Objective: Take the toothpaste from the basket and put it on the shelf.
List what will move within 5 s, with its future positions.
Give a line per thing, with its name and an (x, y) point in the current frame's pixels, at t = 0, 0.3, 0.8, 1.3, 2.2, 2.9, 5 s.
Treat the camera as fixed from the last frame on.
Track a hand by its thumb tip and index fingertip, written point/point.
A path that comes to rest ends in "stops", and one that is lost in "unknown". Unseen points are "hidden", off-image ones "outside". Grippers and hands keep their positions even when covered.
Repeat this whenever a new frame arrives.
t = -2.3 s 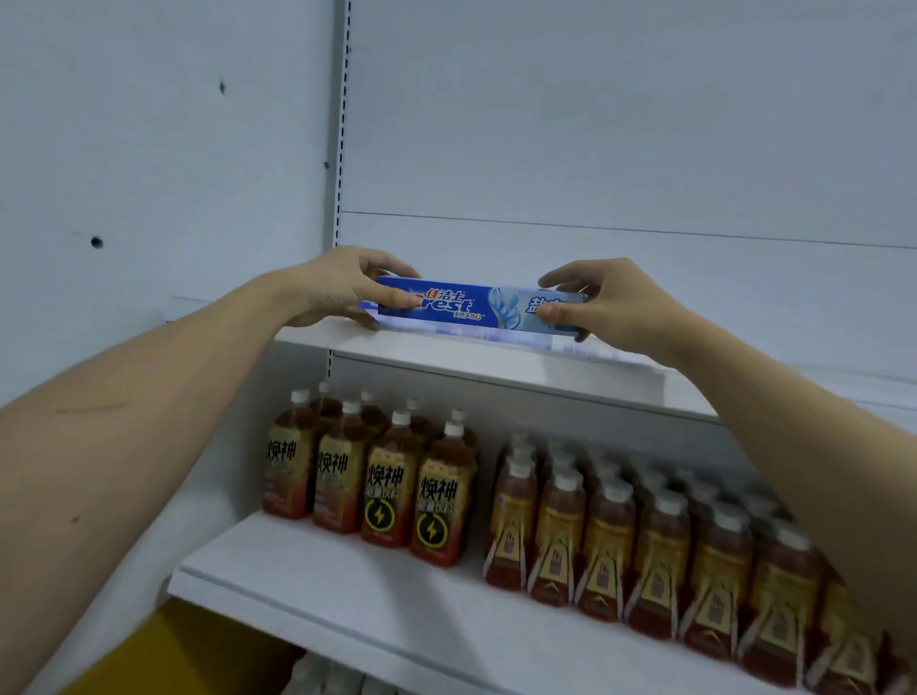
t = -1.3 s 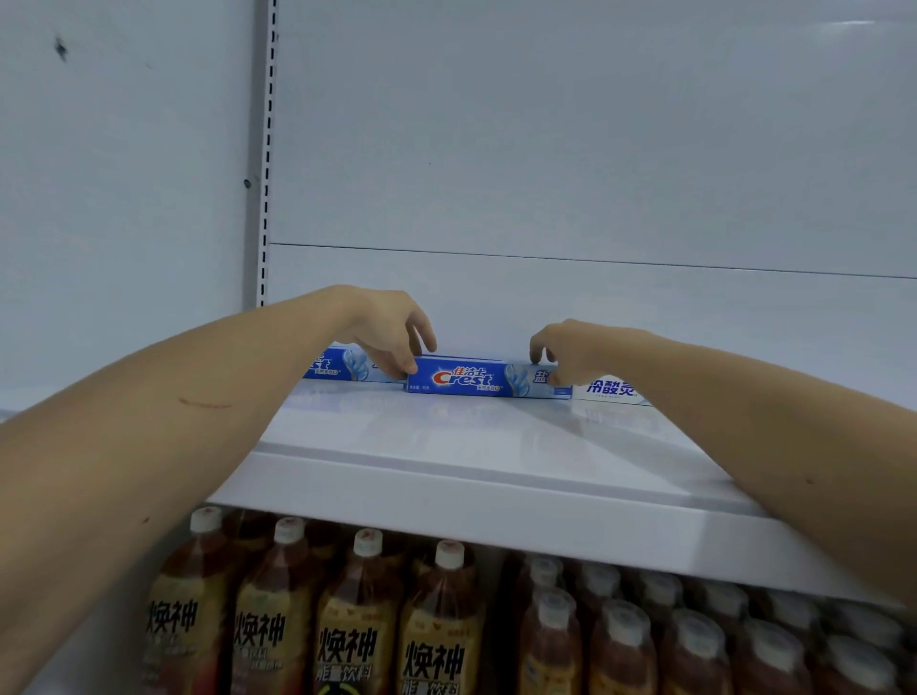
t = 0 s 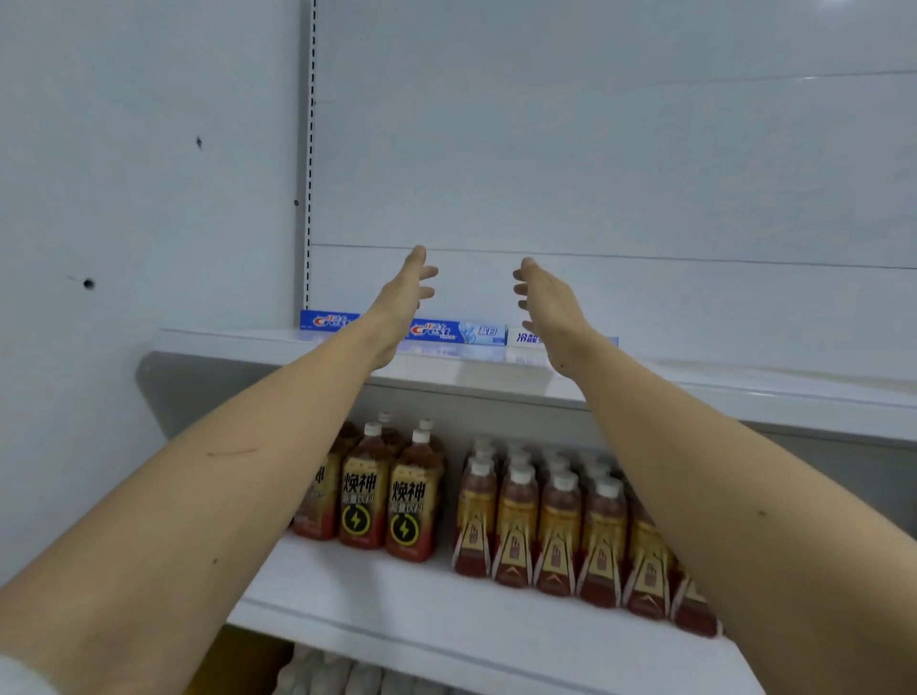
left hand: (420, 247)/(442, 269) (407, 310)/(446, 316) (332, 537)/(372, 525) outside outside outside outside
right hand: (526, 264)/(511, 277) (526, 315)/(499, 313) (463, 549)/(436, 532) outside outside outside outside

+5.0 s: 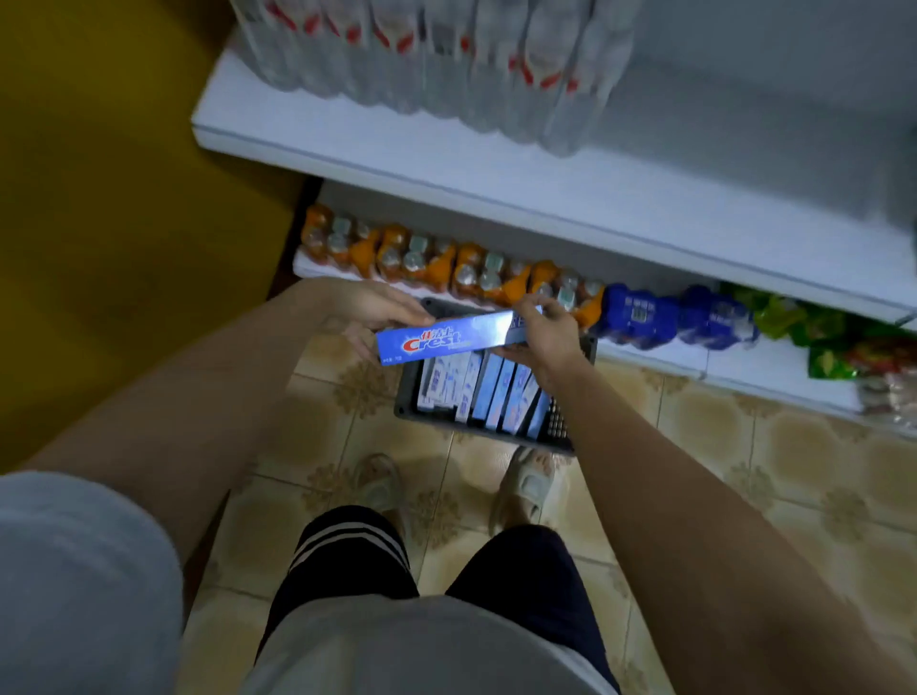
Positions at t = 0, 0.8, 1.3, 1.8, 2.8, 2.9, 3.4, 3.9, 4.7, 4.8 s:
blue Crest toothpaste box: (450, 338) (257, 81) hidden hidden hidden hidden hidden hidden hidden hidden
left hand: (432, 331)/(427, 331) (102, 77)/(162, 65) unknown
right hand: (515, 304)/(518, 307) outside/(402, 11) unknown

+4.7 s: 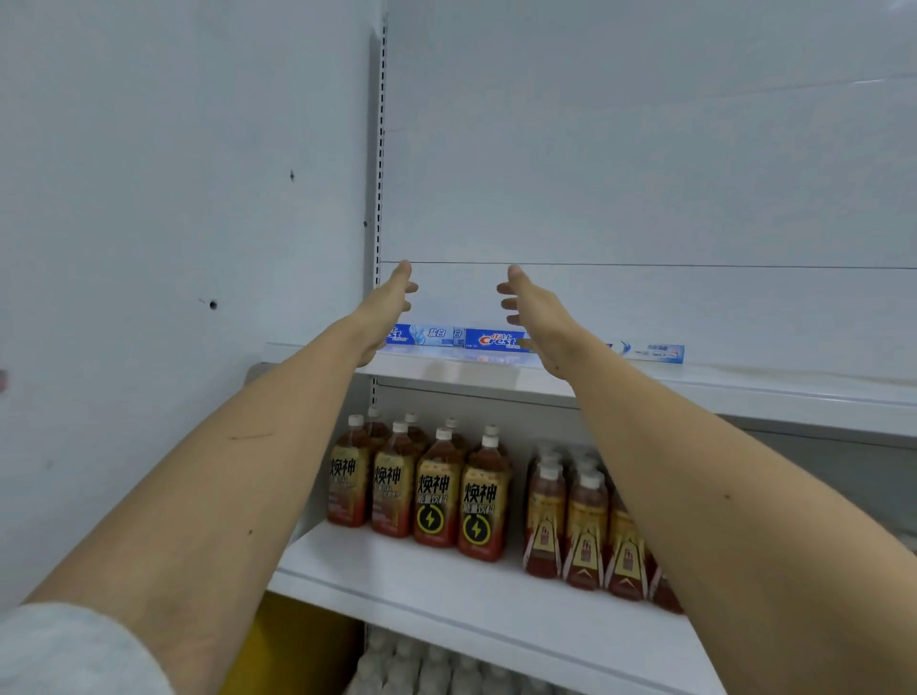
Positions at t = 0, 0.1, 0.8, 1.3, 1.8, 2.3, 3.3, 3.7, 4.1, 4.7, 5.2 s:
left hand: (403, 262)/(417, 286) (391, 266)/(412, 288) (391, 489)/(426, 481) (466, 687)/(493, 677) outside outside outside outside outside outside outside
right hand: (513, 270)/(493, 292) (529, 274)/(498, 294) (517, 504)/(485, 491) outside/(544, 688) outside outside outside outside outside outside outside

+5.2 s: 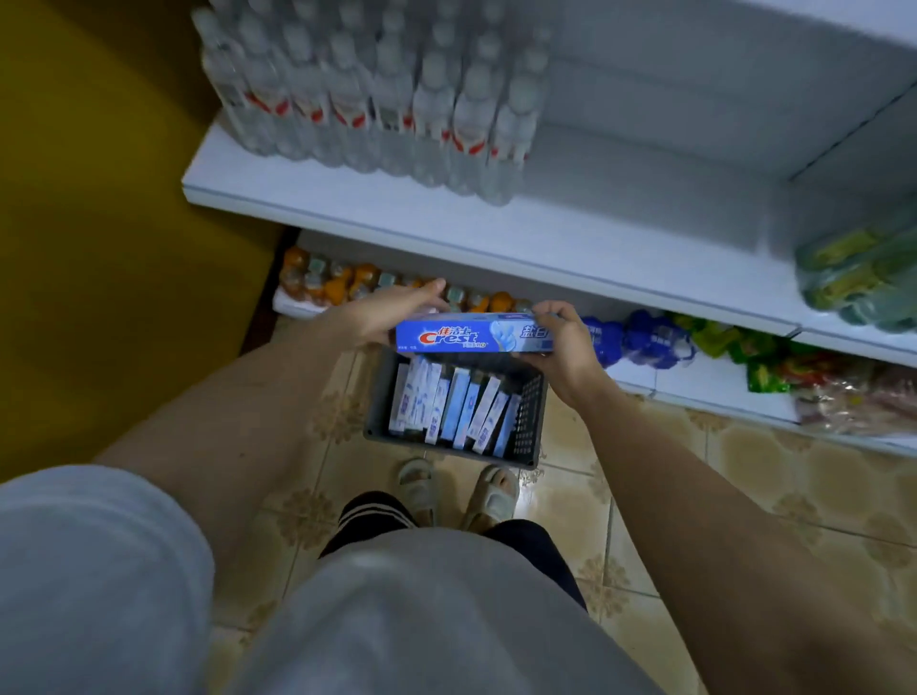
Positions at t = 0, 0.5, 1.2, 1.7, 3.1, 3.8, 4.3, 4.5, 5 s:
blue Crest toothpaste box: (474, 334) (490, 197) hidden hidden hidden hidden hidden hidden hidden
left hand: (451, 284)/(452, 314) (467, 213)/(440, 204) unknown
right hand: (537, 315)/(538, 313) (580, 158)/(572, 164) unknown

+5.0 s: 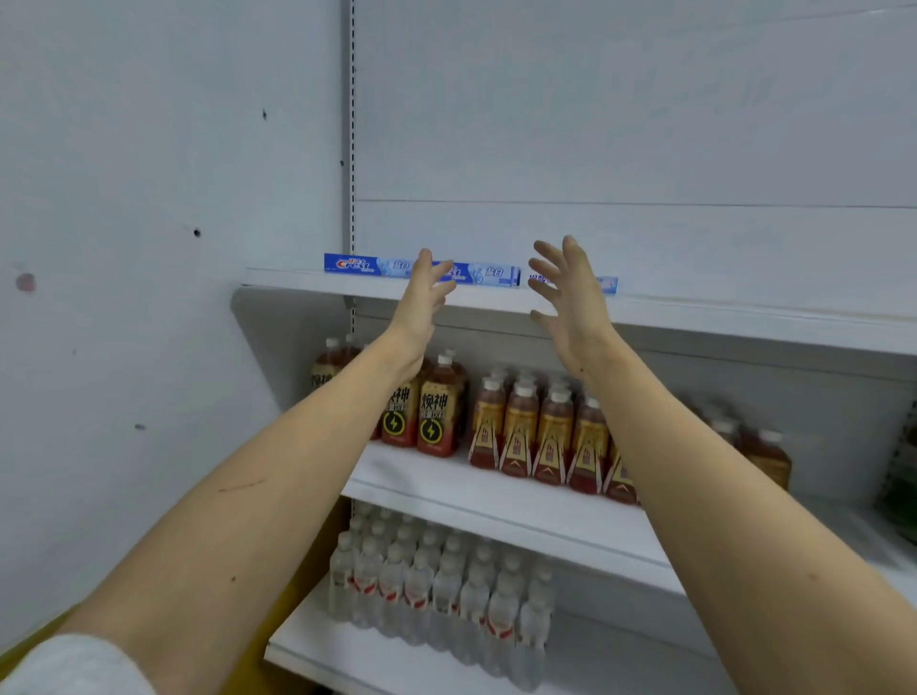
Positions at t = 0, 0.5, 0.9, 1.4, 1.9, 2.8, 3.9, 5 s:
left hand: (422, 258)/(455, 267) (381, 451)/(416, 444) (423, 614)/(449, 604) outside outside unknown
right hand: (563, 245)/(531, 248) (534, 465)/(504, 451) (548, 643)/(521, 628) outside outside unknown

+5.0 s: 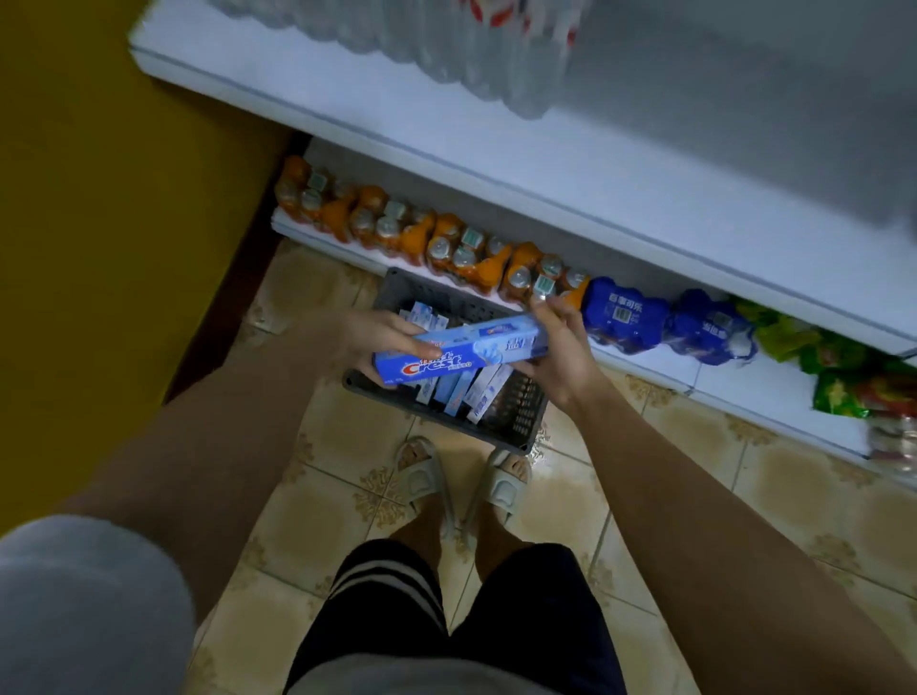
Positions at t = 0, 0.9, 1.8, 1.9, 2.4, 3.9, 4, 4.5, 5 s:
blue Crest toothpaste box: (461, 351) outside hidden hidden hidden hidden hidden hidden hidden
left hand: (441, 356)/(438, 356) outside unknown
right hand: (523, 304)/(524, 303) outside unknown

